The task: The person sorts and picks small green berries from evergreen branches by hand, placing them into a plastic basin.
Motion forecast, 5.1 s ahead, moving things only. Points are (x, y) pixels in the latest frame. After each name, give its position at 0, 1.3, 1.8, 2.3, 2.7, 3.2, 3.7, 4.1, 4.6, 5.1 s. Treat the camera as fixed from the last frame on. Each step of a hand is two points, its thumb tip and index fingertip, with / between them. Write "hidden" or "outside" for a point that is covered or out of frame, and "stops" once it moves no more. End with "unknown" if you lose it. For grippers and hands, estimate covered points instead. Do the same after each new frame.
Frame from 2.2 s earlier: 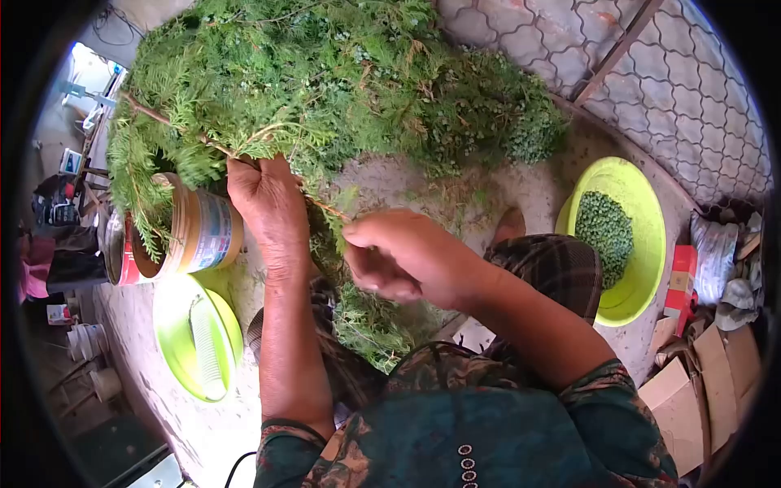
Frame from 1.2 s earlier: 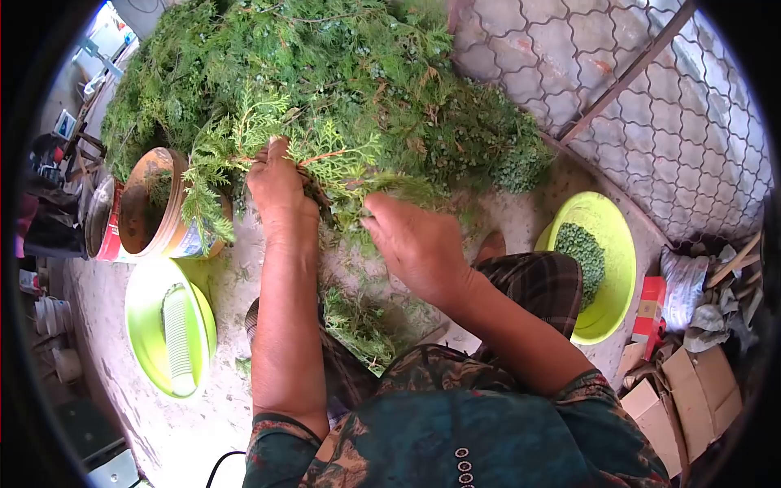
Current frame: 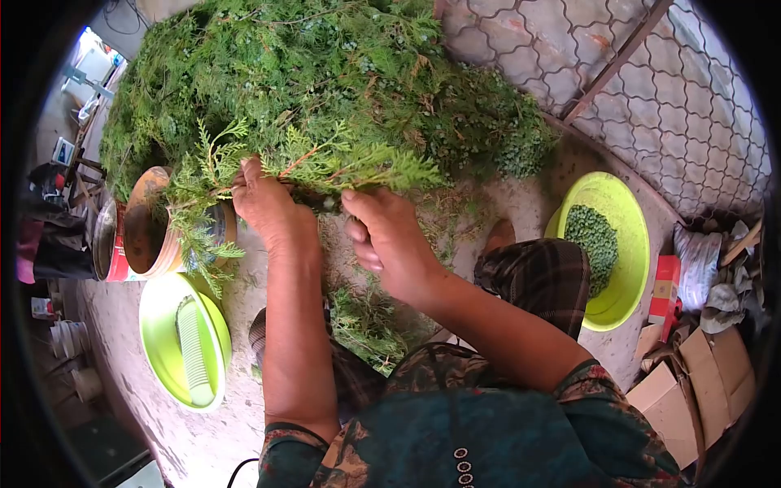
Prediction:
evergreen branch with berries: (287, 177) (276, 171) (288, 181) (293, 177) (302, 172) (297, 174) (297, 169) (293, 169) (293, 171) (283, 178)
handful of green berries: hidden hidden hidden (452, 236) hidden hidden hidden hidden (382, 268) (400, 274)
left hand: (254, 158)/(263, 156) (265, 144)/(283, 152) (302, 160)/(310, 162) (283, 145)/(295, 130) (284, 134)/(308, 123) (274, 142)/(295, 129) (270, 133)/(295, 112) (262, 136)/(285, 117) stops
right hand: (348, 194)/(355, 212) (362, 202)/(362, 193) (356, 235)/(358, 231) (435, 185)/(428, 217) (347, 227)/(348, 184) (341, 237)/(342, 212) (372, 214)/(370, 251) (350, 209)/(349, 225) (365, 219)/(355, 252) (385, 235)/(369, 250)

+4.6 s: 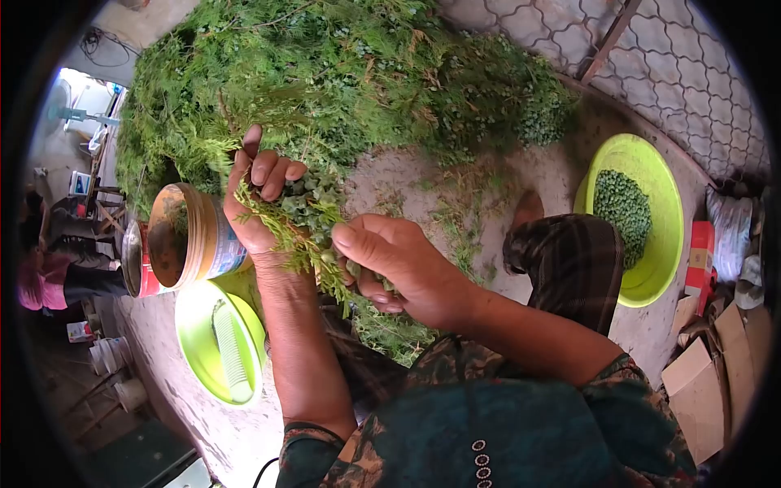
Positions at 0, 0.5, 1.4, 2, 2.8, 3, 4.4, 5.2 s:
evergreen branch with berries: (271, 185) (271, 188) (271, 192) (285, 196) (300, 250) (309, 245) (276, 291) (269, 285)
handful of green berries: (370, 276) (393, 278) hidden hidden hidden hidden hidden hidden
left hand: (239, 156)/(253, 130) (238, 153)/(256, 127) (235, 161)/(250, 137) (251, 153)/(268, 132) (253, 213)/(274, 184) (272, 216)/(297, 185) (257, 277)/(264, 250) (252, 268)/(259, 243)
right hand: (343, 228)/(343, 260) (372, 239)/(359, 255) (656, 238)/(674, 221) (580, 371)/(582, 368) (547, 159)/(548, 159) (543, 156)/(543, 157) (543, 150)/(545, 157) (535, 151)/(537, 160)

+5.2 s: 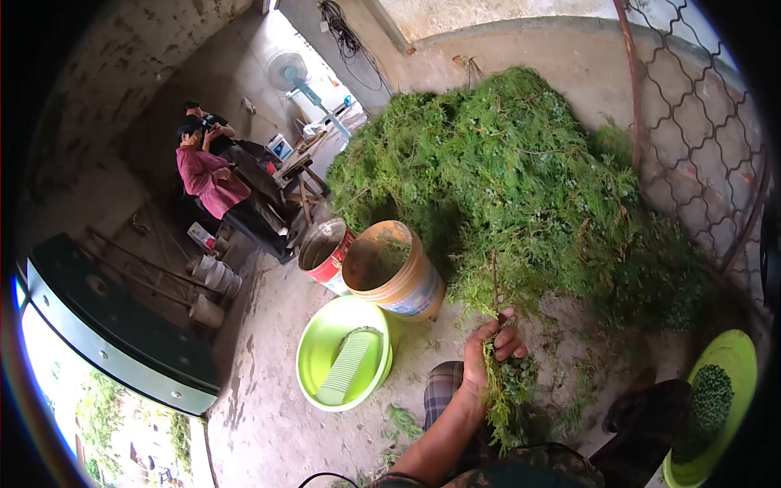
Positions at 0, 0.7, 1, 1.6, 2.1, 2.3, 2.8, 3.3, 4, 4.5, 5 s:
evergreen branch with berries: (500, 335) (495, 298) (518, 301) (546, 303) (537, 307) (545, 305) (546, 308) (552, 311) (525, 311) (530, 299) (529, 298)
left hand: (496, 321)/(511, 310) (477, 274)/(492, 265) (501, 277)/(520, 268) (521, 289)/(541, 284) (533, 296)/(550, 296) (539, 301)/(559, 295) (535, 292)/(554, 283) (545, 297)/(564, 293) (525, 296)/(532, 294) (537, 301)/(541, 295) (538, 300)/(537, 293)
right hand: (665, 330)/(664, 338) (667, 470)/(661, 481) (602, 398)/(606, 391) (561, 355)/(555, 353) (566, 336)/(565, 327) (564, 339)/(563, 327) (605, 317)/(591, 322) (550, 350)/(556, 343) (550, 347)/(547, 338) (583, 352)/(586, 328) (576, 349)/(569, 325)

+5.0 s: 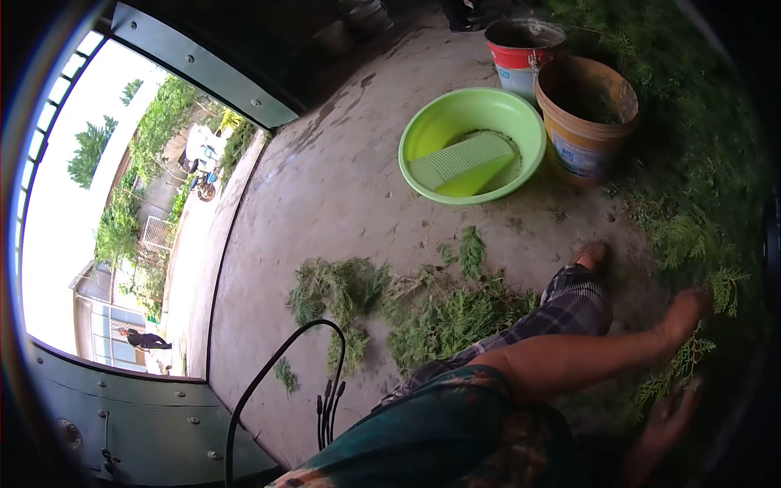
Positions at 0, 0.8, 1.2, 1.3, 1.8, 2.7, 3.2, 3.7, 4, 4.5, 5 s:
evergreen branch with berries: (698, 305) (675, 280) (662, 268) (669, 273) (687, 308) (692, 328) (693, 316) (698, 308) (706, 316) (708, 312) (713, 317)
handful of green berries: hidden hidden (692, 338) (701, 355) (701, 364) (701, 379) hidden hidden hidden (704, 406) (690, 387)
left hand: (701, 317)/(706, 311) (670, 277)/(673, 274) (667, 242)/(681, 250) (676, 246)/(689, 255) (697, 277)/(705, 285) (709, 288)/(719, 302) (702, 293)/(707, 299) (705, 306)/(711, 307) (707, 316)/(713, 316) (718, 275)/(732, 287) (721, 277)/(733, 293)
right hand: (680, 400)/(695, 374) (673, 352)/(673, 339) (704, 340)/(692, 328) (713, 344)/(697, 344) (658, 364)/(683, 341) (700, 386)/(697, 377) (674, 368)/(686, 362) (666, 375)/(672, 366) (675, 377)/(680, 364) (720, 387)/(713, 380) (690, 368)/(704, 362)

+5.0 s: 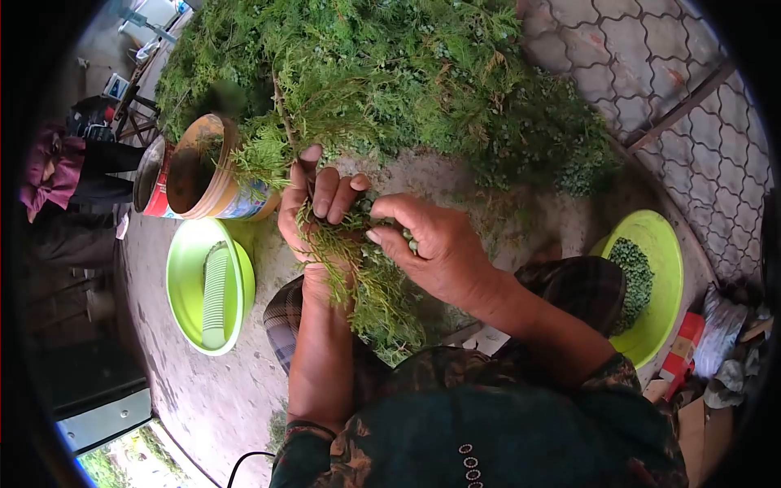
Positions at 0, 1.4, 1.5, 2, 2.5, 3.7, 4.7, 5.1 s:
evergreen branch with berries: (323, 195) (346, 197) (345, 196) (354, 171) (355, 175) (397, 205) (377, 235) (383, 225)
handful of green berries: (410, 239) (420, 228) (419, 225) (418, 231) hidden hidden hidden hidden
left hand: (290, 168)/(313, 149) (311, 174)/(337, 157) (312, 177)/(338, 157) (342, 179)/(359, 139) (354, 202)/(365, 207) (407, 220)/(415, 217) (424, 245)/(415, 244) (426, 235)/(417, 239)
right hand: (380, 238)/(382, 214) (391, 225)/(399, 208) (391, 224)/(400, 203) (389, 239)/(392, 205) (445, 230)/(454, 216) (462, 236)/(452, 234) (449, 193)/(446, 209) (458, 210)/(444, 221)

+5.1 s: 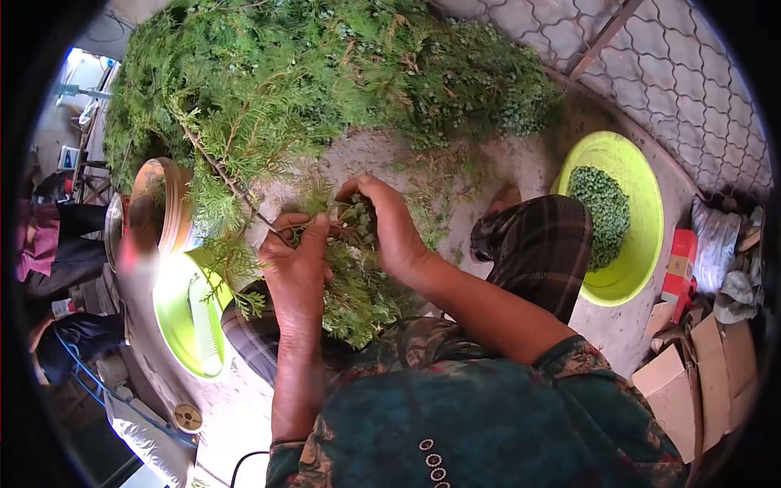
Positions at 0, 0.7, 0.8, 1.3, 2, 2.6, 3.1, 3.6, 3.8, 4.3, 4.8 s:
evergreen branch with berries: (283, 220) (249, 239) (272, 240) (278, 241) (318, 242) (283, 237) (273, 244) (278, 248) (291, 246) (259, 247) (250, 237)
left hand: (322, 217)/(318, 223) (257, 223)/(255, 229) (276, 225)/(274, 227) (275, 222)/(281, 229) (320, 220)/(323, 226) (250, 207)/(259, 215) (253, 208)/(260, 223) (234, 209)/(250, 227) (241, 206)/(263, 230) (217, 235)/(255, 223) (232, 221)/(255, 235)
right hand: (355, 183)/(347, 197) (403, 153)/(393, 170) (415, 143)/(387, 150) (631, 154)/(633, 147) (357, 268)/(357, 211) (376, 243)/(374, 253) (360, 282)/(351, 276) (613, 200)/(613, 191) (405, 288)/(405, 252) (318, 303)/(323, 255) (354, 288)/(336, 260)

